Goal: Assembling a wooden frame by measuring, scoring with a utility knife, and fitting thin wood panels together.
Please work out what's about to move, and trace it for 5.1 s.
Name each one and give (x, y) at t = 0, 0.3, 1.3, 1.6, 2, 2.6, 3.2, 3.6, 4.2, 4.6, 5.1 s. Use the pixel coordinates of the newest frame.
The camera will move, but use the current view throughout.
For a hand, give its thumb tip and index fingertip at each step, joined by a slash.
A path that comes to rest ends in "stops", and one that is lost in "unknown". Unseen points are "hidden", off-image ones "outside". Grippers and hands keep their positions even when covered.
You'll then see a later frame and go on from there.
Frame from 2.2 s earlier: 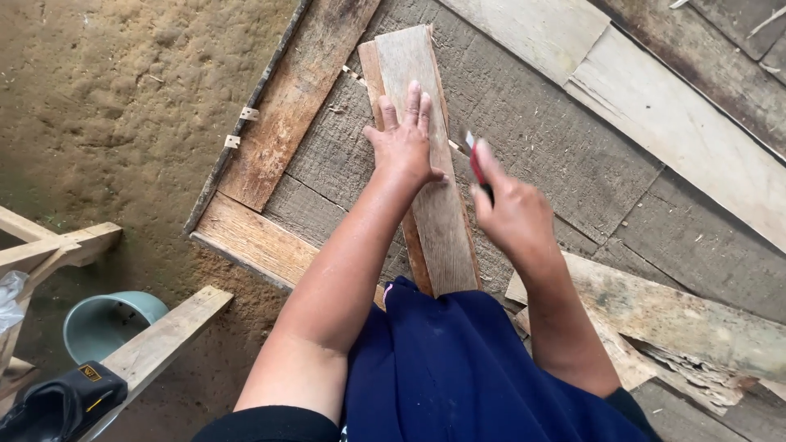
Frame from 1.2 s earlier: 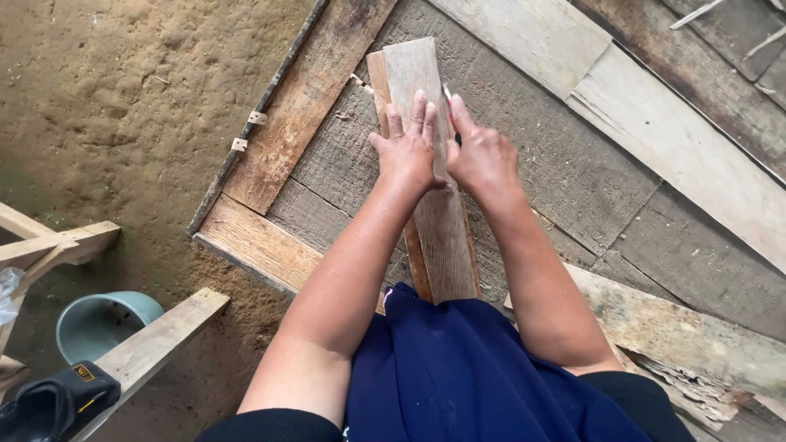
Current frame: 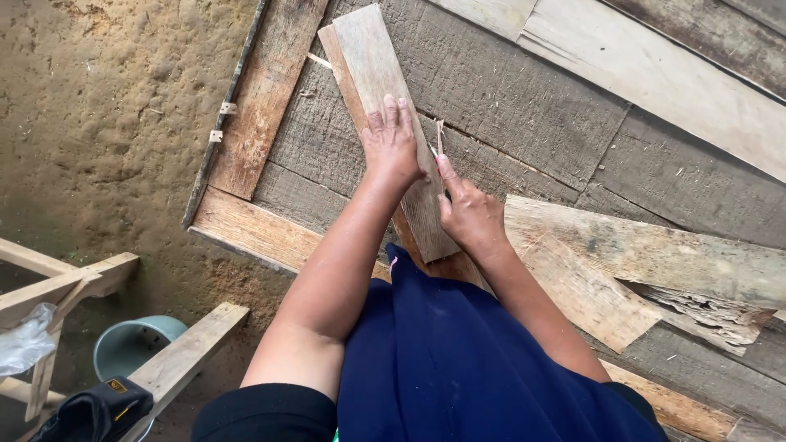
red utility knife: (441, 173) (443, 178) (461, 220) (466, 222) (473, 195) (454, 182) (466, 221) (474, 258) (459, 226) stops
pale gray wooden plank: (398, 133) (399, 130) (402, 131) (405, 132) (410, 134) (407, 137) (412, 146) (412, 146) (393, 105) (395, 111) (415, 172)
thin wood strip with frayed tip: (440, 147) (440, 147) (440, 147) (453, 174) (499, 168) stops
left hand: (427, 182)/(399, 106) (426, 173)/(402, 93) (427, 187)/(412, 128) (443, 208)/(414, 126) (448, 207)/(418, 126) (443, 207)/(420, 125) (445, 206)/(418, 124) (444, 205)/(416, 121) (436, 194)/(428, 154) (413, 157)/(364, 114) (431, 231)/(394, 196)
right hand: (444, 197)/(445, 153) (453, 203)/(450, 161) (468, 246)/(468, 203) (469, 244)/(470, 201) (476, 216)/(479, 173) (461, 213)/(460, 168) (472, 253)/(472, 207) (480, 290)/(483, 245) (459, 250)/(467, 209) stops

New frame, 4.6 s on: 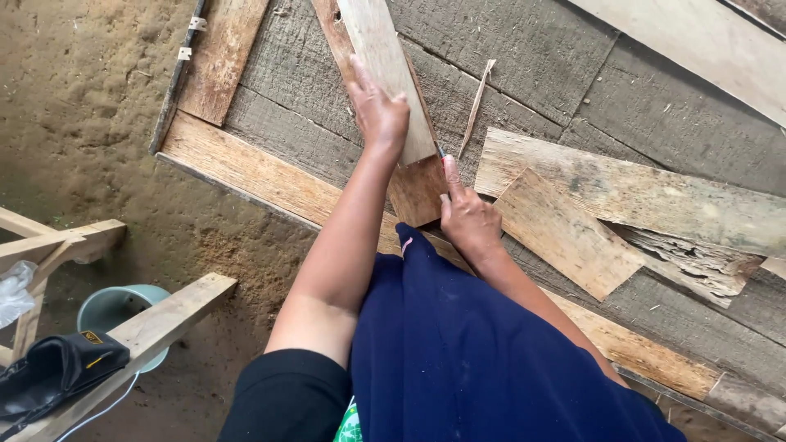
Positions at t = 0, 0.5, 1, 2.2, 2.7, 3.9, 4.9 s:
red utility knife: (445, 169) (447, 166) (449, 162) (460, 159) (464, 163) (445, 113) (424, 84)
pale gray wooden plank: (379, 49) (400, 113) (403, 111) (399, 99) stops
left hand: (400, 101)/(347, 52) (419, 177)/(379, 140) (436, 139)/(432, 106) (433, 137)/(413, 95) (444, 164)/(416, 97) (430, 173)/(415, 100) (432, 173)/(413, 100)
right hand: (448, 197)/(454, 153) (447, 191)/(453, 149) (453, 191)/(458, 148) (458, 187)/(465, 143) (462, 184)/(464, 142) (446, 135)/(451, 89) (420, 105)/(424, 57)

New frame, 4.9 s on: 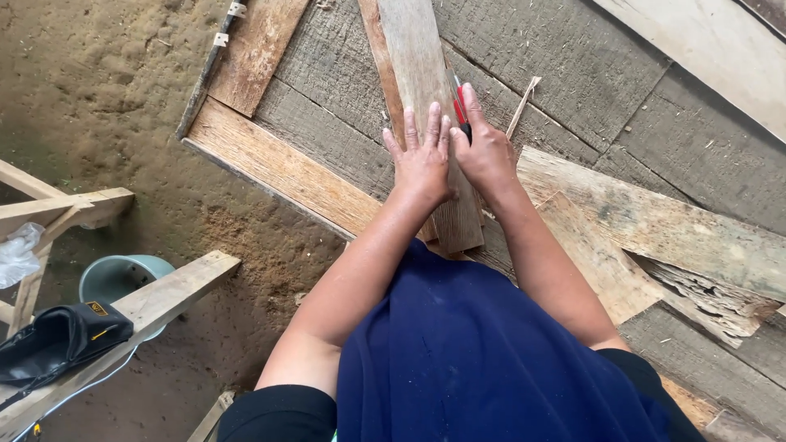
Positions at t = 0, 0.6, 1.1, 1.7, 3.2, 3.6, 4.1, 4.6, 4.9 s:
red utility knife: (461, 110) (467, 120) (489, 126) (455, 92) (459, 102) (457, 109) (459, 120) (465, 142) (464, 147)
thin pointed wood sliver: (451, 83) (456, 89) (485, 98) (478, 99) stops
left hand: (453, 196)/(444, 120) (450, 195)/(444, 123) (452, 194)/(443, 120) (456, 192)/(447, 117) (444, 185)/(446, 117) (443, 184)/(443, 117) (447, 166)/(442, 114) (455, 178)/(444, 113) (448, 179)/(442, 111)
right hand: (453, 132)/(465, 84) (465, 144)/(472, 97) (481, 148)/(498, 102) (454, 120)/(465, 70) (460, 128)/(469, 78) (457, 136)/(464, 89) (463, 152)/(469, 105) (466, 173)/(475, 125) (465, 180)/(471, 132)

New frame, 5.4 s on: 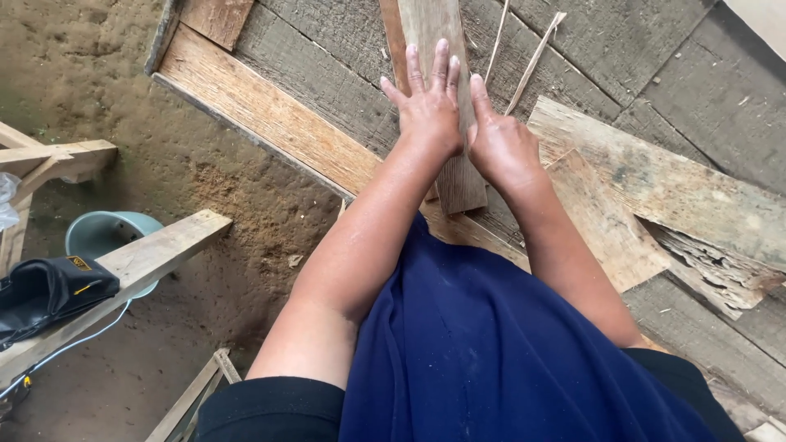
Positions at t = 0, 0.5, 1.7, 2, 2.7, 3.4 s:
red utility knife: (474, 98) (481, 130) (487, 195) (491, 212) (481, 26) (475, 52)
pale gray wooden plank: (440, 71) (439, 73) (443, 81) (446, 73) (444, 47) (441, 52)
right hand: (476, 126)/(481, 77) (483, 162)/(485, 109) (488, 228)/(494, 178) (492, 248)/(500, 195) (485, 46)/outside (480, 76)/(482, 29)

